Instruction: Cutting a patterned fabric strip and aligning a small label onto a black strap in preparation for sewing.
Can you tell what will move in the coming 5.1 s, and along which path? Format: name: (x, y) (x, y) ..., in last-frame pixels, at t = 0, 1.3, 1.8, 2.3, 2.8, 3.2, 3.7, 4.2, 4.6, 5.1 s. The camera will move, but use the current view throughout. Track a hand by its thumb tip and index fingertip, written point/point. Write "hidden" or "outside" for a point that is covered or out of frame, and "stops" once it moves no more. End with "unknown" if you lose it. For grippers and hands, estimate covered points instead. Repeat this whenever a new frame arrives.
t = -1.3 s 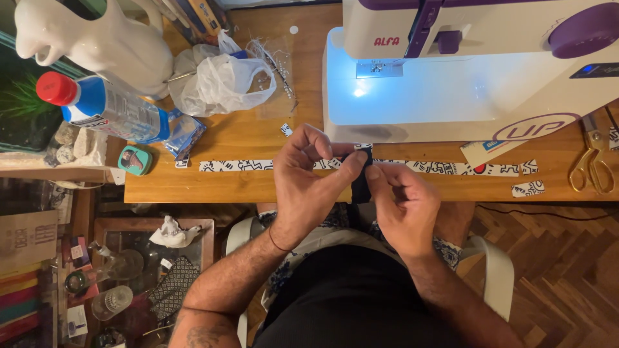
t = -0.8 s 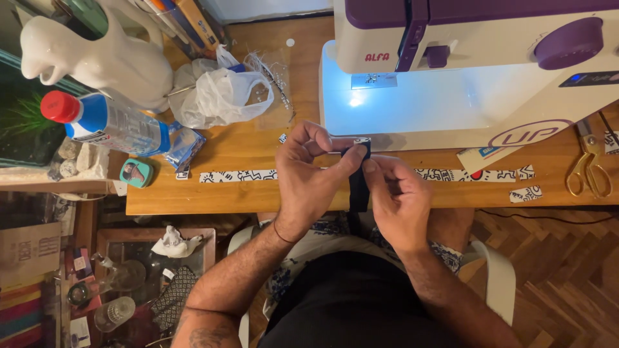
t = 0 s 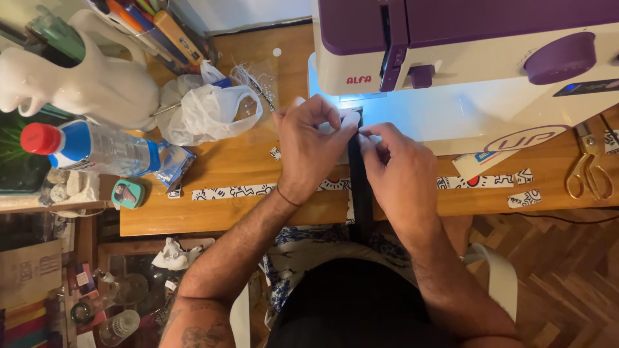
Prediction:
black strap with patterned fabric piece: (359, 177) (352, 162) (353, 159) (352, 162) (355, 158) (355, 154) (359, 154) stops
left hand: (354, 122)/(337, 131) (352, 114)/(319, 96) (352, 113)/(323, 97) (356, 113)/(311, 105) (341, 102)/(311, 105) (357, 164)/(355, 111) (360, 174)/(350, 110) (359, 171)/(344, 116) (355, 177)/(342, 114) (360, 173)/(345, 110)
right hand: (364, 138)/(366, 134) (358, 142)/(364, 146) (344, 164)/(361, 133) (336, 173)/(362, 131) (341, 170)/(364, 116) (346, 166)/(363, 115) (340, 170)/(363, 112) stops

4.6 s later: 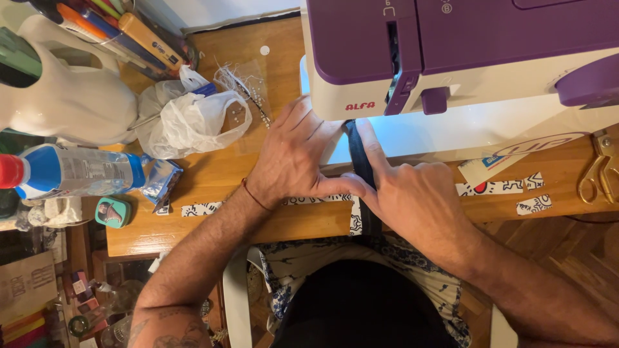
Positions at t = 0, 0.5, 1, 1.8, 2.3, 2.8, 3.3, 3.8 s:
left hand: (359, 200)/(342, 126) (364, 195)/(346, 122) (359, 134)/(342, 128) (359, 132)/(345, 123) (362, 135)/(341, 127) (365, 135)/(349, 119) (359, 130)/(358, 110) (362, 134)/(358, 111)
right hand: (340, 186)/(366, 120) (342, 186)/(369, 123) (354, 179)/(371, 126) (402, 118)/(415, 127) (403, 102)/(411, 101) (409, 165)/(403, 171) (362, 193)/(362, 209) (366, 198)/(370, 213)

